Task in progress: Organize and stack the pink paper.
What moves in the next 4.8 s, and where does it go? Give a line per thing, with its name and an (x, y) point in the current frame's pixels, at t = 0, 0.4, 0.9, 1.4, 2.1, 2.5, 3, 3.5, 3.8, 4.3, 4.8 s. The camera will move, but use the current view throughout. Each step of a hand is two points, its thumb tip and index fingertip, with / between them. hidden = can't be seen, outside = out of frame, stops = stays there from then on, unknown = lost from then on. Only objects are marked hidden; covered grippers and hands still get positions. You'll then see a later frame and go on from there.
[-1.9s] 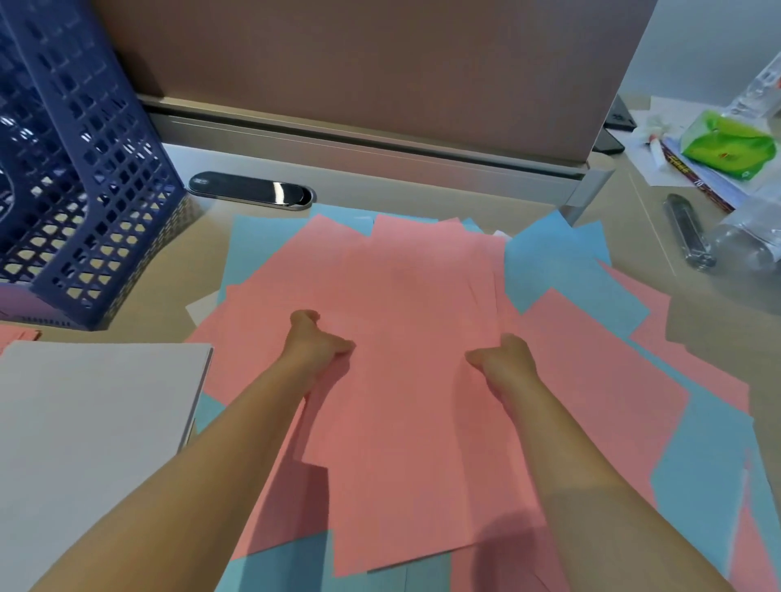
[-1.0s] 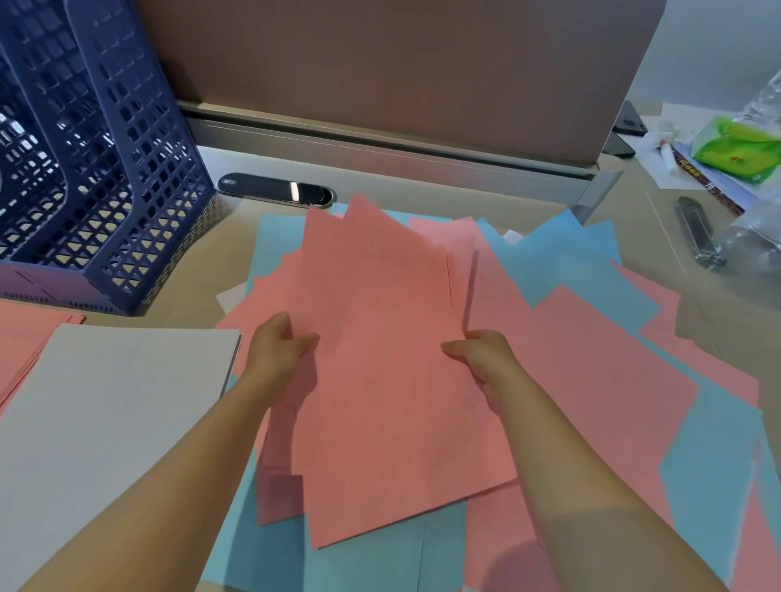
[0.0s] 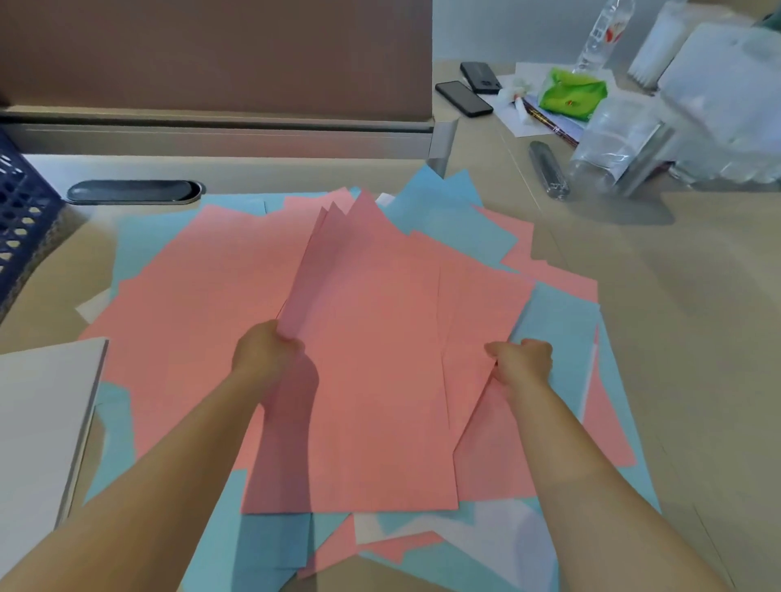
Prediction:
bunch of pink paper sheets: (364, 366) (381, 361) (410, 379) (433, 376) (288, 338) (269, 330) (260, 317) (259, 312) (268, 313) (259, 329) (274, 324)
left hand: (292, 343)/(298, 339) (296, 345)/(297, 347) (355, 364)/(327, 361) (366, 351)/(385, 336) (210, 315)/(203, 311) (194, 291)/(194, 288) (186, 284)/(174, 285) (178, 276)/(165, 284) (191, 284)/(179, 285) (164, 332)/(157, 326) (189, 334)/(176, 332)
right hand: (482, 348)/(507, 346) (514, 339)/(504, 354) (469, 354)/(476, 352) (489, 349)/(498, 349) (405, 296)/(423, 281) (392, 288)/(406, 293) (354, 295)/(359, 296) (372, 282)/(371, 280) (374, 284)/(368, 292) (351, 315)/(354, 326) (340, 316)/(348, 307)

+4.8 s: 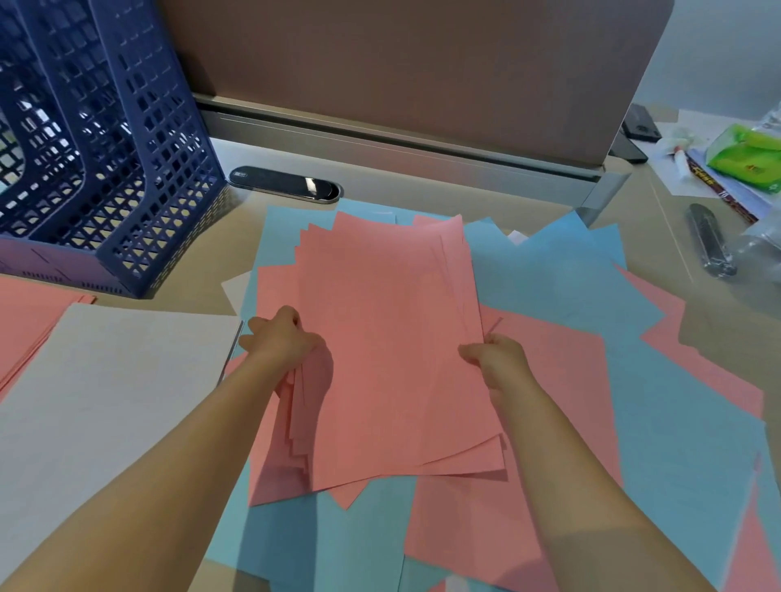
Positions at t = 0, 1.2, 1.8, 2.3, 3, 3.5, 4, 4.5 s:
bunch of pink paper sheets: (388, 344) (391, 351) (371, 355) (333, 319) (510, 391) (530, 412) (520, 364) (536, 183)
left hand: (311, 334)/(299, 328) (305, 342)/(289, 350) (288, 369)/(293, 358) (240, 343)/(246, 327) (412, 368)/(410, 370) (458, 392)/(446, 391) (426, 369)/(437, 377) (372, 286)/(392, 236)
right hand: (456, 354)/(462, 345) (463, 362)/(464, 364) (455, 374)/(437, 353) (405, 329)/(413, 324) (570, 422)/(570, 410) (596, 442)/(611, 434) (595, 407)/(607, 397) (597, 316)/(594, 285)

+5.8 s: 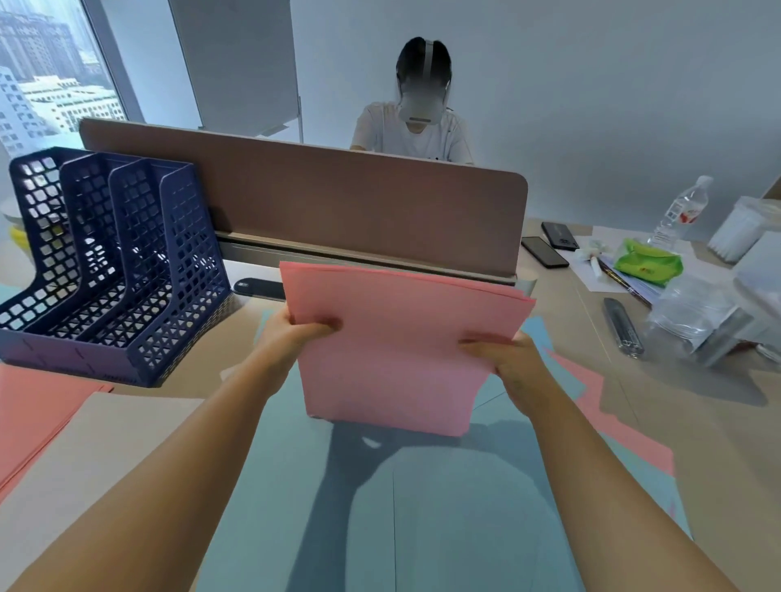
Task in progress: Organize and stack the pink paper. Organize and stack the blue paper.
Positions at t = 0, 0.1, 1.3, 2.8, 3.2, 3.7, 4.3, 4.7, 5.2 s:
bunch of pink paper sheets: (397, 348) (395, 358) (417, 310) (432, 316) (347, 339) (93, 432) outside outside (70, 403)
left hand: (339, 329)/(337, 303) (347, 342)/(344, 314) (369, 345)/(359, 323) (358, 365)/(359, 353) (254, 394)/(257, 373) outside outside outside outside
right hand: (449, 349)/(458, 324) (446, 353)/(454, 334) (441, 350)/(448, 337) (450, 371)/(456, 360) (407, 373)/(395, 362) (169, 417)/(151, 418) (8, 475)/outside (13, 485)/outside (99, 416)/(129, 405)

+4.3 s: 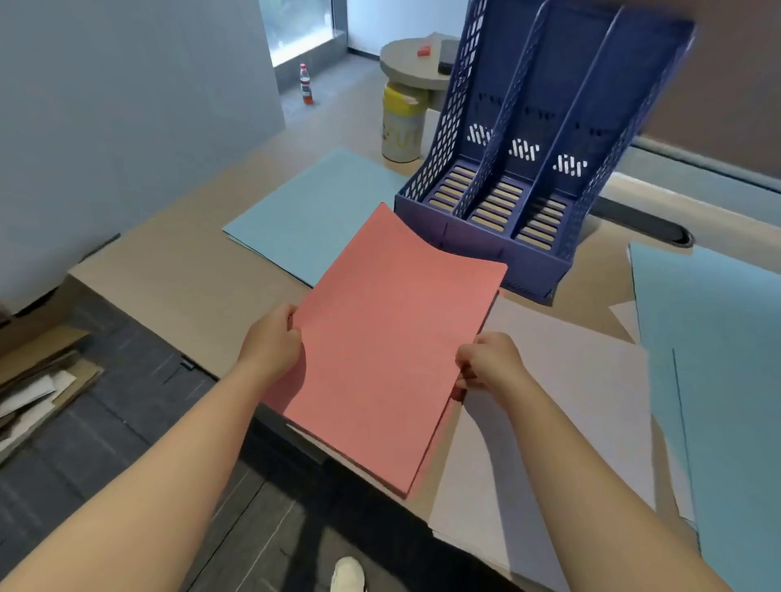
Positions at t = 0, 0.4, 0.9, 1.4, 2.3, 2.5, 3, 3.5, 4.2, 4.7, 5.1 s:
bunch of pink paper sheets: (384, 342) (382, 356) (492, 296) stops
bunch of blue paper sheets: (726, 378) (726, 378) (726, 378) (726, 378) (725, 420) (737, 412) (724, 397) (687, 392) (698, 412) (697, 465) (718, 502)
left hand: (287, 326)/(298, 316) (291, 327)/(296, 304) (452, 305)/(455, 288) (744, 434)/(719, 406) (758, 443)/(699, 382) (739, 395)/(688, 351) (690, 321)/(639, 297) (674, 301)/(655, 291) (725, 357)/(711, 354) (734, 392)/(712, 389) (771, 443)/(739, 428)
right hand: (465, 363)/(469, 360) (456, 371)/(458, 363) (600, 344)/(600, 334) outside outside outside outside outside outside outside outside

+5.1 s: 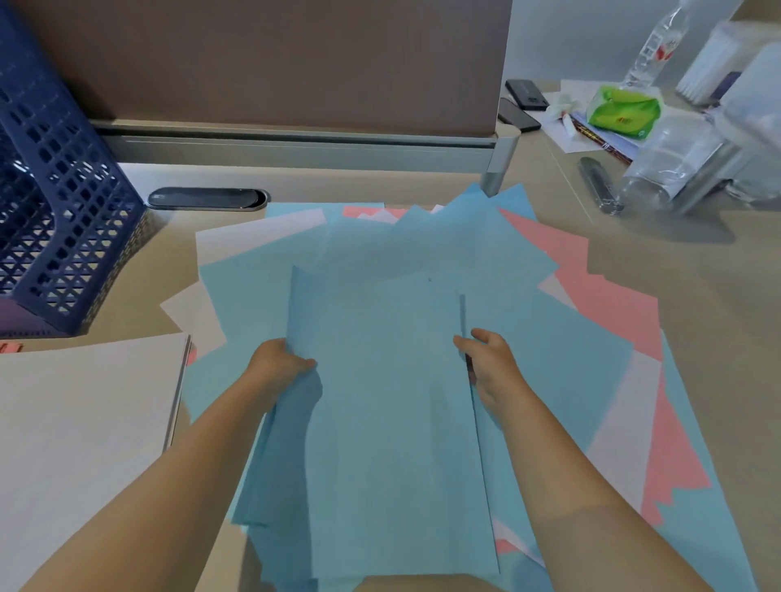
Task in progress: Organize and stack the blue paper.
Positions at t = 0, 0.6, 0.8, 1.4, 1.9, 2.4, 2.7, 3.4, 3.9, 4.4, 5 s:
bunch of blue paper sheets: (384, 409) (359, 398) (358, 393) (392, 377) (412, 391) (422, 392) (430, 398) (371, 380) (354, 365) (348, 432) (329, 451)
left hand: (312, 363)/(303, 358) (292, 331)/(288, 328) (291, 325)/(290, 323) (320, 322)/(317, 325) (357, 322)/(352, 316) (354, 341)/(351, 338) (364, 351)/(359, 348) (286, 315)/(283, 312) (250, 320)/(250, 314) (216, 411)/(212, 399) (235, 432)/(237, 406)
right hand: (450, 340)/(464, 331) (466, 311)/(466, 312) (466, 317)/(468, 318) (532, 363)/(555, 361) (484, 343)/(504, 325) (499, 361)/(518, 356) (498, 369)/(517, 351) (476, 328)/(490, 321) (469, 317)/(459, 329) (418, 383)/(407, 380) (391, 397)/(398, 380)

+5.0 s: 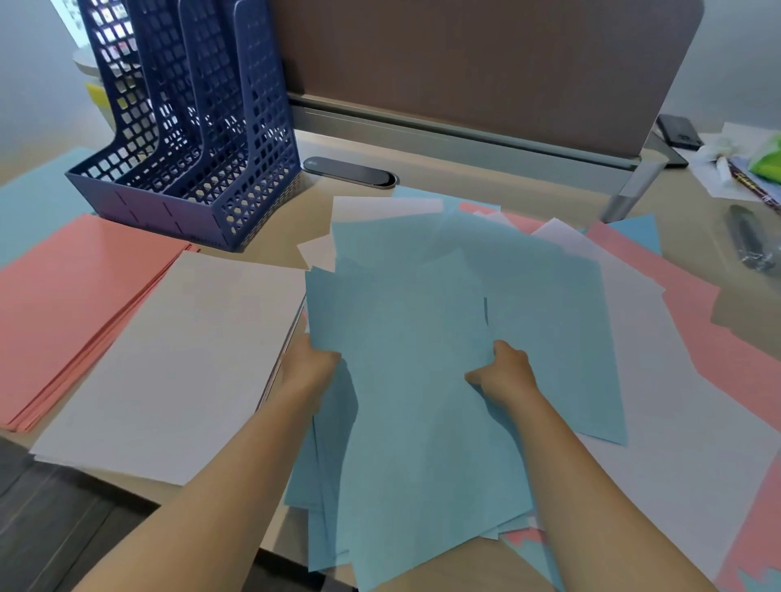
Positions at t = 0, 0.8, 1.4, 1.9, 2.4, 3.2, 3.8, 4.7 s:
bunch of blue paper sheets: (403, 403) (417, 350) (449, 329) (442, 316) (443, 326) (452, 339) (435, 315) (437, 300)
left hand: (339, 354)/(343, 336) (354, 288)/(348, 276) (392, 270)/(387, 264) (368, 247)/(369, 253) (379, 256)/(357, 252) (414, 285)/(410, 278) (367, 266)/(363, 259) (408, 242)/(396, 210)
right hand: (470, 375)/(479, 363) (526, 330)/(574, 320) (522, 299)/(542, 299) (546, 312)/(546, 318) (559, 293)/(579, 305) (524, 295)/(531, 311) (518, 298)/(528, 300) (503, 269)/(496, 270)

